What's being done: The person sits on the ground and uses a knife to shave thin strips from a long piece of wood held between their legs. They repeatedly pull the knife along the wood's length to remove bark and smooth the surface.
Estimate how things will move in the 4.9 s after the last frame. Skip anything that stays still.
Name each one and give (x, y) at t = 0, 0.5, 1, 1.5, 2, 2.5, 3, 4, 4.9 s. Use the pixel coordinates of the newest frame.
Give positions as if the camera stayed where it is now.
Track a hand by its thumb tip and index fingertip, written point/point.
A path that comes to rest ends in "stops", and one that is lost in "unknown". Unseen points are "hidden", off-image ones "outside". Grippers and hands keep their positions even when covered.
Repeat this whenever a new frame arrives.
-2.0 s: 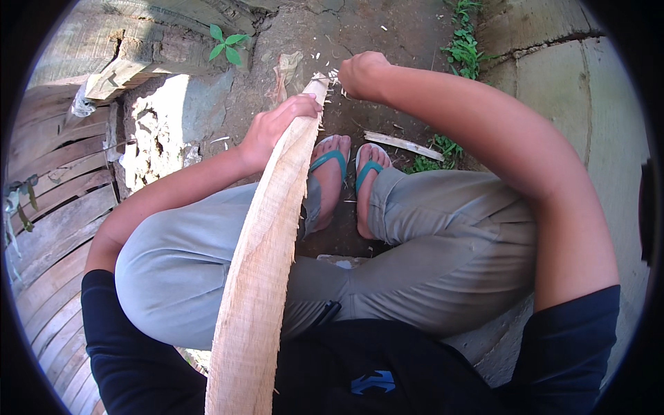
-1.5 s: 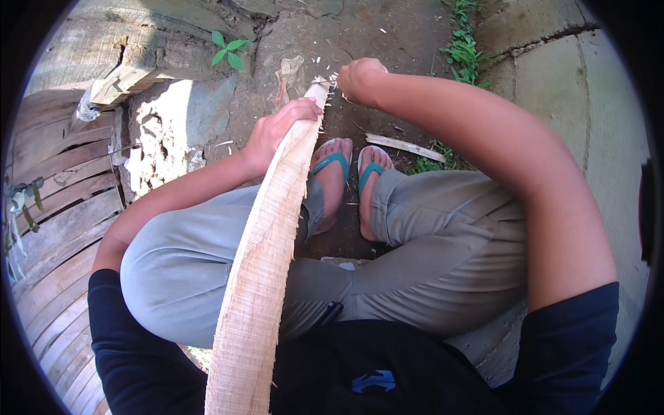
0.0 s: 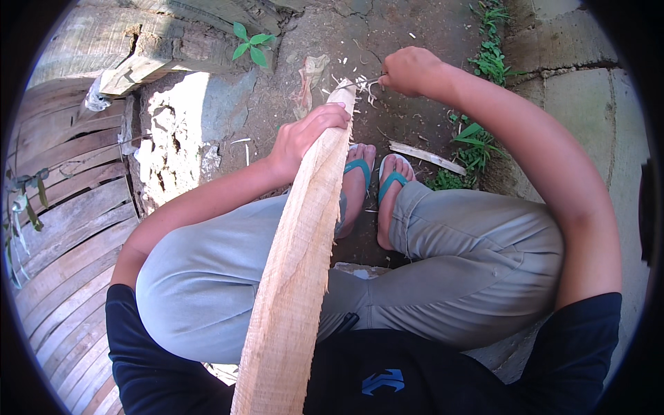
small knife with wooden handle: (373, 82) (378, 83) (372, 83) (373, 59) (374, 64) (356, 71) hidden hidden (378, 70)
right hand: (384, 82)/(398, 74) (391, 88)/(397, 87) (389, 85)/(396, 78) (379, 65)/(387, 55) (384, 69)/(387, 58) (375, 71)/(373, 63) (379, 66)/(384, 53) (376, 72)/(369, 62) (387, 66)/(396, 64)

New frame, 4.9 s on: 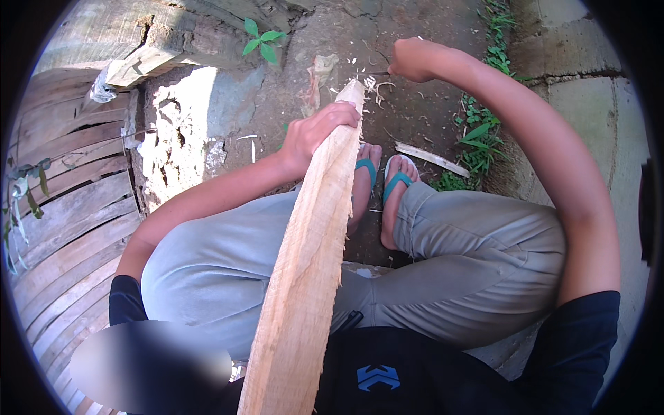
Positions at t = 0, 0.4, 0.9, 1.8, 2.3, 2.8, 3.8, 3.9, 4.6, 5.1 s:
long pale wooden plank: (316, 230) (312, 231) (306, 231) (304, 224) (300, 223) (298, 225) (297, 227) (294, 228) (295, 236) (305, 233)
small knife with wooden handle: (385, 72) (378, 84) (368, 88) (385, 83) (377, 85) (372, 90) (364, 88) (362, 87) (361, 89) (373, 84)
right hand: (395, 68)/(403, 66) (386, 84)/(402, 80) (390, 96)/(388, 93) (401, 83)/(402, 81) (399, 93)/(396, 90) (389, 104)/(386, 101) (384, 110)/(379, 100) (382, 110)/(378, 100) (382, 113)/(376, 100) (389, 84)/(388, 80)

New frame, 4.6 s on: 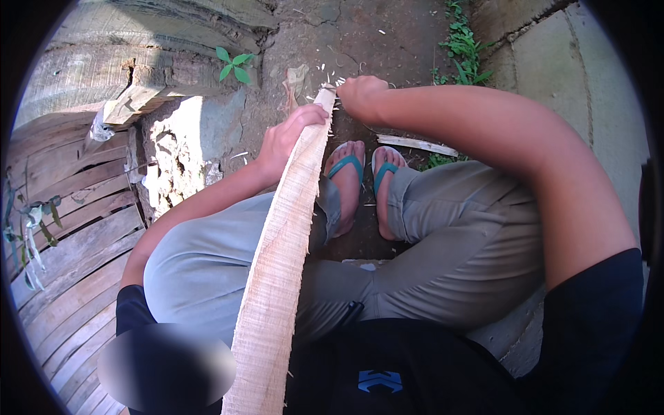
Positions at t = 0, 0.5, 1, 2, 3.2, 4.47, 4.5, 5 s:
long pale wooden plank: (286, 232) (296, 229) (291, 226) (292, 228) (288, 229) (274, 240) stops
small knife with wooden handle: (334, 89) (344, 83) (344, 72) (362, 57) (361, 90) (330, 102) stops
left hand: (323, 141)/(324, 119) (323, 145)/(323, 121) (322, 151)/(326, 123) (320, 145)/(323, 126) (321, 142)/(323, 120) (295, 132)/(300, 117) stops
right hand: (357, 108)/(351, 98) (359, 79)/(359, 77) (357, 74)/(359, 69) (380, 63)/(384, 58) (372, 99)/(387, 102) (353, 122)/(357, 115) (353, 123)/(355, 113) (355, 115)/(355, 113)

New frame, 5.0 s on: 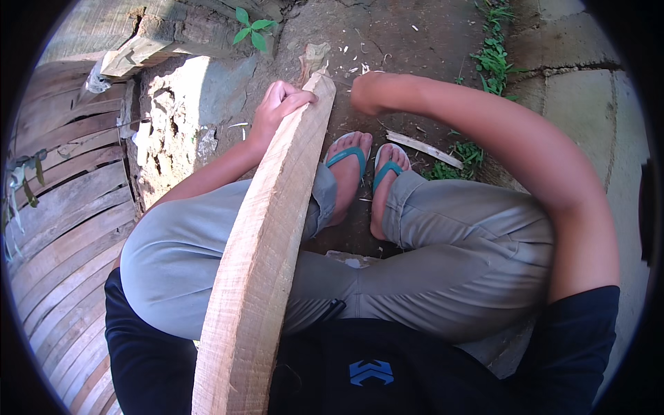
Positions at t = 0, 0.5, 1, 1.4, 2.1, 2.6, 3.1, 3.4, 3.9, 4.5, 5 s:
long pale wooden plank: (268, 225) (262, 224) (251, 223) (264, 219) (268, 225) (264, 224) (267, 218) (267, 220) (258, 215) hidden hidden
small knife with wooden handle: (347, 91) (333, 81) (328, 81) (343, 79) (325, 75) (327, 75) (365, 79) (359, 56) (363, 62) (343, 78) (326, 85)
right hand: (369, 107)/(369, 105) (359, 116)/(359, 111) (352, 110)/(351, 98) (363, 102)/(362, 98) (354, 95)/(351, 85) (353, 106)/(348, 87) (381, 94)/(380, 87) (369, 59)/(376, 60) (374, 56)/(390, 63) (369, 80)/(368, 88) (364, 93)/(372, 94)

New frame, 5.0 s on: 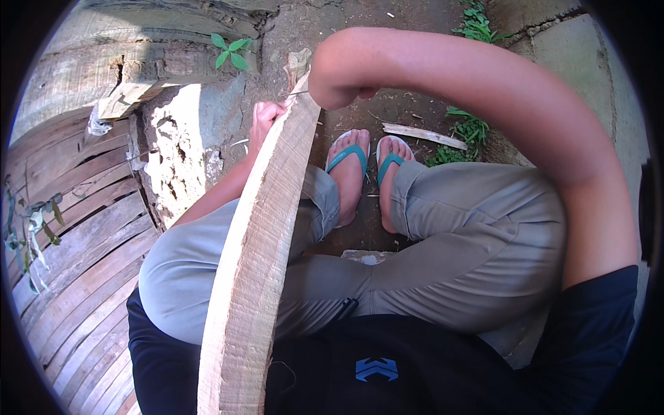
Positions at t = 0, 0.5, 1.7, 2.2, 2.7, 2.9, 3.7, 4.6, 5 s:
small knife with wooden handle: (305, 92) (310, 93) (313, 90) (314, 85) (326, 81) (320, 86) (321, 87) (318, 87) (333, 79)
right hand: (343, 93)/(353, 92) (356, 130)/(344, 116) (353, 116)/(349, 111) (351, 121)/(343, 106) (361, 100)/(367, 103) (360, 107)/(364, 106) (365, 107)/(357, 103) (350, 118)/(345, 111) (360, 101)/(361, 96)

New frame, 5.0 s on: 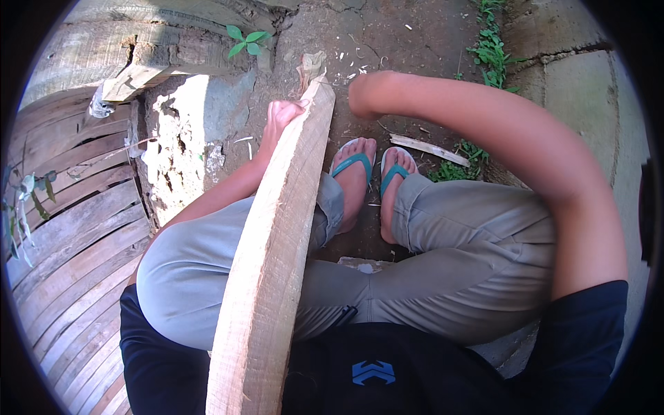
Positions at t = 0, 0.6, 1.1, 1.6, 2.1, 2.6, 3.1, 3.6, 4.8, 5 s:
small knife with wooden handle: (344, 86) (347, 73) (355, 52) (355, 65) (355, 61) (341, 78) (331, 81) (343, 75) (329, 86) (324, 89)
left hand: (318, 134)/(302, 108) (305, 121)/(308, 101) (302, 120)/(311, 103) (303, 123)/(306, 104) (326, 137)/(325, 105) stops
right hand: (370, 110)/(371, 105) (358, 75)/(377, 73) (366, 61)/(374, 59) (373, 66)/(382, 66) (374, 60)/(382, 64) (370, 78)/(372, 77) (360, 97)/(350, 84) (370, 96)/(363, 84) (367, 129)/(355, 104) (366, 130)/(351, 106)

